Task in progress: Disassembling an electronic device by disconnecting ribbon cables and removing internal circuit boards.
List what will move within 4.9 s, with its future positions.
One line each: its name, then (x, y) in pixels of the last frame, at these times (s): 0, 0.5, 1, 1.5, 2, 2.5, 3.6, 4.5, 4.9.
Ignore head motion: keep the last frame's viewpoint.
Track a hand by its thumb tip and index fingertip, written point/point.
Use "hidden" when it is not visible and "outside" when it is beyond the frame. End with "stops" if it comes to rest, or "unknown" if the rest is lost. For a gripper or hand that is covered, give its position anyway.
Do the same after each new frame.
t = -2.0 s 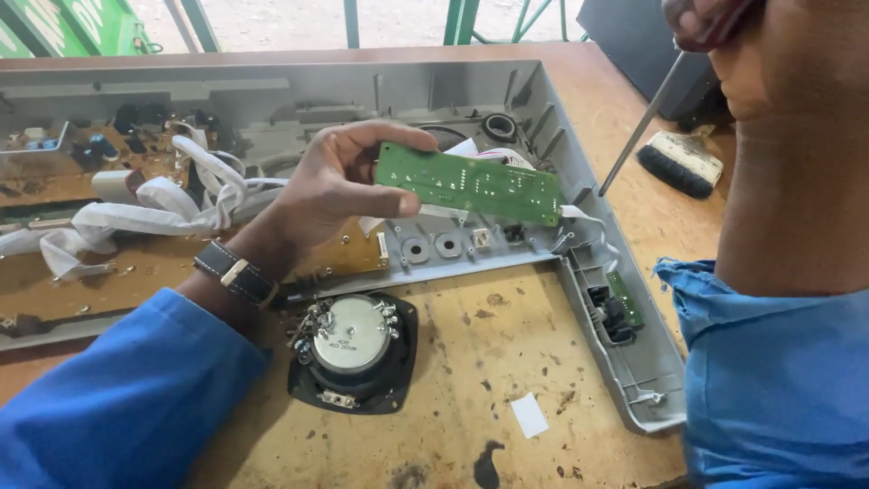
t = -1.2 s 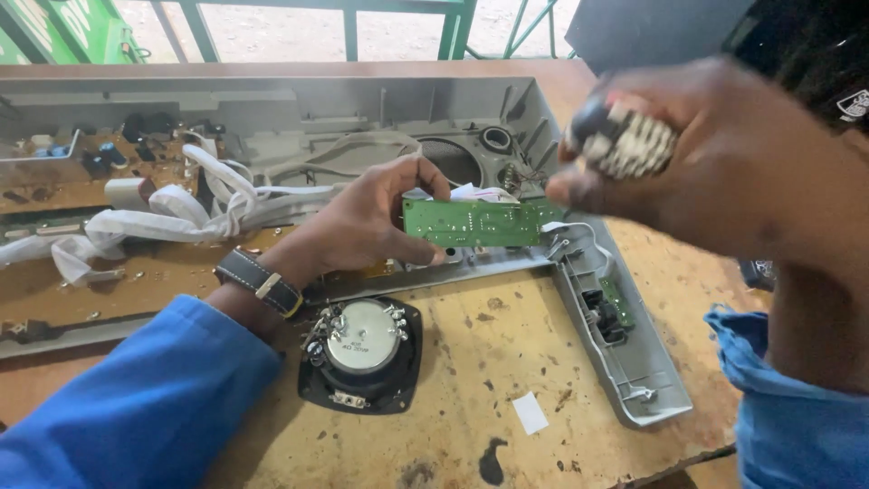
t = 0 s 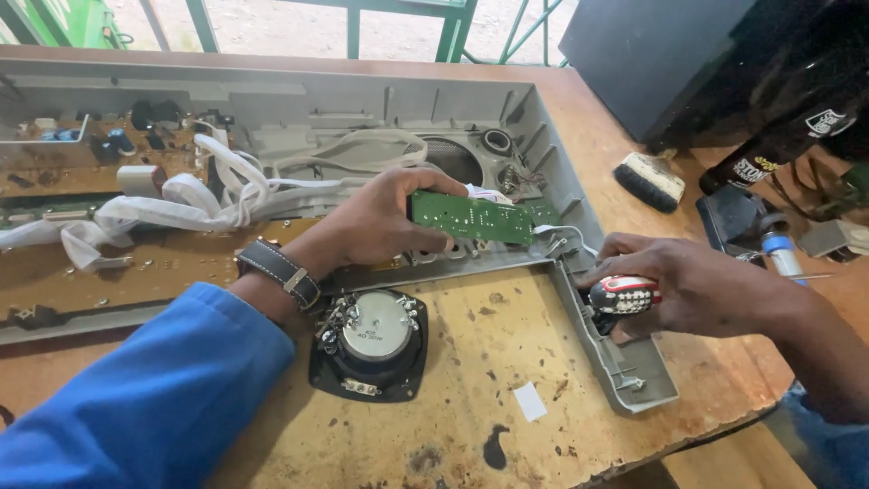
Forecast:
long green circuit board: (471, 219) (473, 219) (473, 220) (472, 220) (470, 220) (470, 222) (471, 221) (478, 200) (408, 93)
stars-and-stripes screwdriver: (622, 295) (629, 295) (636, 296) (642, 301) (637, 293) (634, 289) (631, 293) (670, 257) (532, 118)
black control wheel with small circuit board: (602, 316) (604, 318) (602, 312) (603, 313) (602, 312) (600, 313) (601, 316) (617, 266) (495, 139)
left hand: (454, 246)/(466, 200) (455, 247)/(465, 201) (453, 246)/(466, 202) (454, 246)/(465, 202) (450, 246)/(464, 200) (451, 246)/(466, 203) (452, 249)/(464, 203) (456, 220)/(466, 179) (401, 133)/(387, 68)
right hand: (617, 341)/(583, 300) (620, 336)/(580, 299) (613, 328)/(582, 294) (617, 343)/(584, 293) (623, 333)/(584, 284) (621, 336)/(597, 286) (607, 314)/(590, 296) (639, 288)/(616, 245) (512, 146)/(520, 109)

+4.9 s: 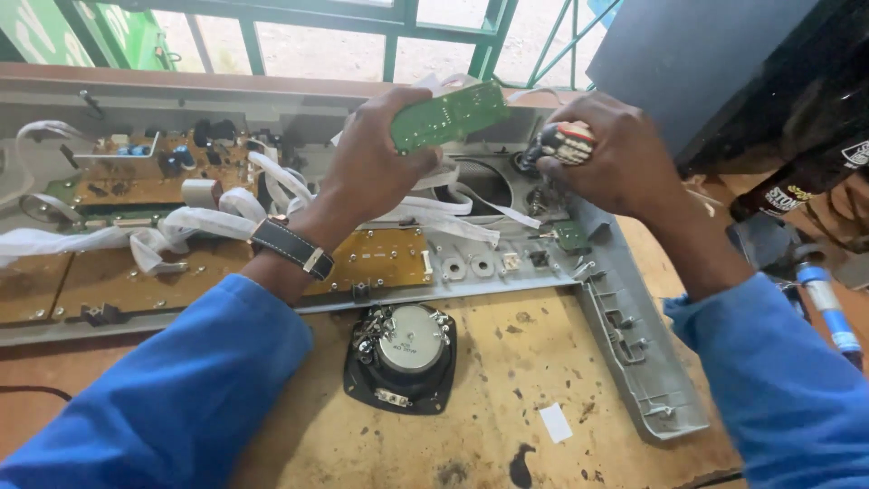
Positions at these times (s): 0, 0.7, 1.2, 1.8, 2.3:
long green circuit board: (447, 117) (433, 134) (417, 141) stops
stars-and-stripes screwdriver: (563, 143) (579, 131) (571, 150) (647, 63) (680, 86)
black control wheel with small circuit board: (527, 162) (516, 178) (516, 178) (516, 183) (517, 187)
left hand: (439, 153)/(429, 93) (420, 161)/(419, 130) (452, 232)/(464, 210) (533, 182)/(549, 200) (528, 203)/(542, 185)
right hand: (543, 168)/(552, 133) (557, 153)/(572, 131) (571, 175)/(569, 142) (602, 85)/(634, 67) outside/(734, 26)

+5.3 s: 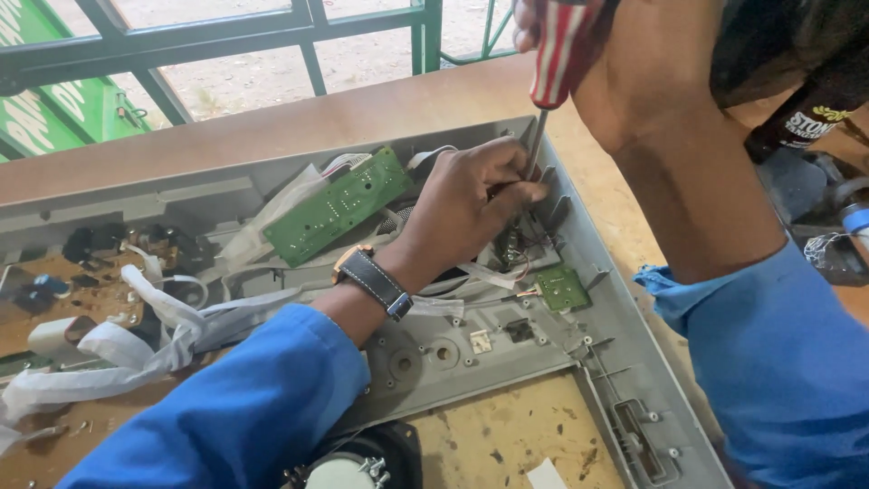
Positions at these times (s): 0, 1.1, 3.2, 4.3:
stars-and-stripes screwdriver: (550, 88) (546, 79) (632, 42) (528, 114)
left hand: (549, 186)/(518, 194) (540, 184)/(514, 189) (346, 440)/(407, 437) (420, 384)/(449, 321)
right hand: outside (520, 6)/(542, 44) outside/(653, 0) outside/(518, 17)

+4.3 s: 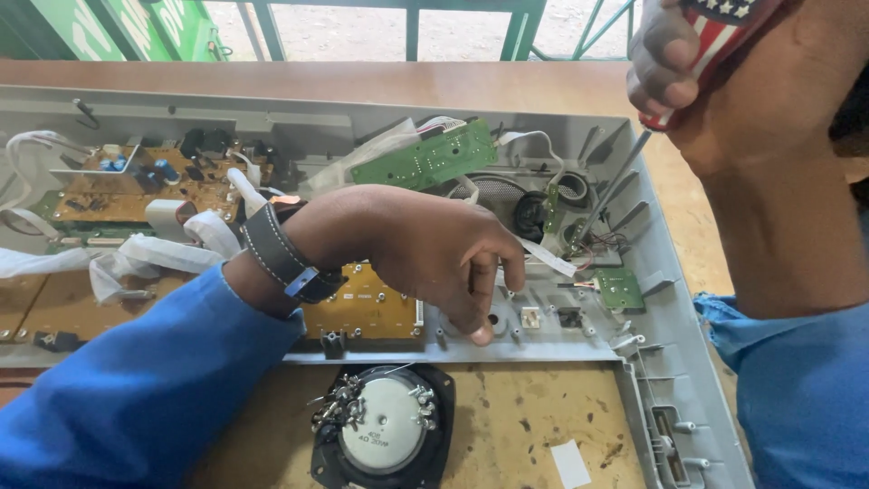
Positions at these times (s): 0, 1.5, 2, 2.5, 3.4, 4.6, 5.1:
stars-and-stripes screwdriver: (668, 106) (640, 107) (667, 105) (667, 103) (665, 99) (729, 65) (759, 57)
left hand: (483, 343)/(512, 297) (612, 196)/(620, 206) (630, 198)/(638, 203) (645, 211)/(605, 210) (637, 215)/(588, 210) (590, 238)/(600, 214) (453, 359)/(545, 314)
right hand: outside/(682, 11) (663, 45)/(692, 21) outside outside (689, 13)/(686, 12) outside/(776, 10) unknown

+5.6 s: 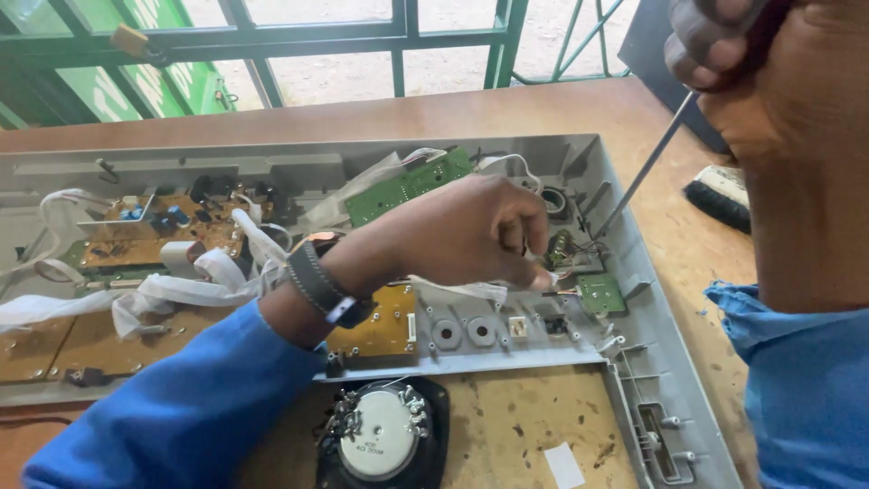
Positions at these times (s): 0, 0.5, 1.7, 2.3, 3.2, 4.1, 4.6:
stars-and-stripes screwdriver: (713, 71) (714, 71) (678, 57) (762, 78) (561, 112) (551, 122) (562, 103)
small wired board with round components: (562, 247) hidden (522, 149) (513, 161) (529, 167) (523, 172) (514, 154)
left hand: (536, 304)/(530, 276) (532, 255)/(525, 264) (523, 153)/(489, 167) (518, 144)/(525, 201) (535, 174)/(540, 212) (541, 176)/(533, 204) (530, 168)/(533, 175)
right hand: outside/(751, 3) outside/(768, 10) (608, 20)/(624, 9) outside/(753, 39) (530, 155)/(537, 140) (522, 161)/(537, 143) (518, 143)/(570, 143)

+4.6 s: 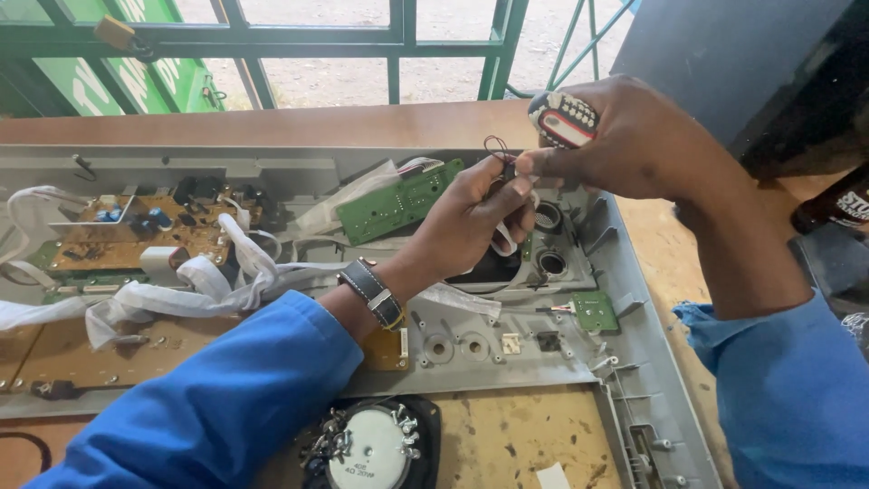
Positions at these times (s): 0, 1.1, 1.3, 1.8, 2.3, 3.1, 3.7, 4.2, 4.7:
stars-and-stripes screwdriver: (563, 121) (569, 144) (570, 143) (581, 148) (608, 170) (626, 153) (619, 156) (604, 172) (585, 186)
small wired board with round components: (515, 170) (514, 178) (518, 177) (522, 171) (539, 185) (552, 185) (551, 182) (539, 191) (539, 193)
left hand: (530, 184)/(533, 191) (507, 174)/(513, 185) (514, 174)/(514, 187) (528, 185)/(523, 168) (539, 195)/(529, 175) (531, 215)/(536, 185) (539, 202)/(535, 171) (528, 202)/(525, 164) (530, 206)/(526, 159)
right hand: (519, 158)/(570, 161) (545, 192)/(547, 182) (547, 191)/(547, 176) (544, 194)/(542, 167) (554, 194)/(567, 185) (584, 174)/(592, 169) (584, 177)/(595, 154) (567, 199)/(571, 184) (553, 216)/(556, 202)

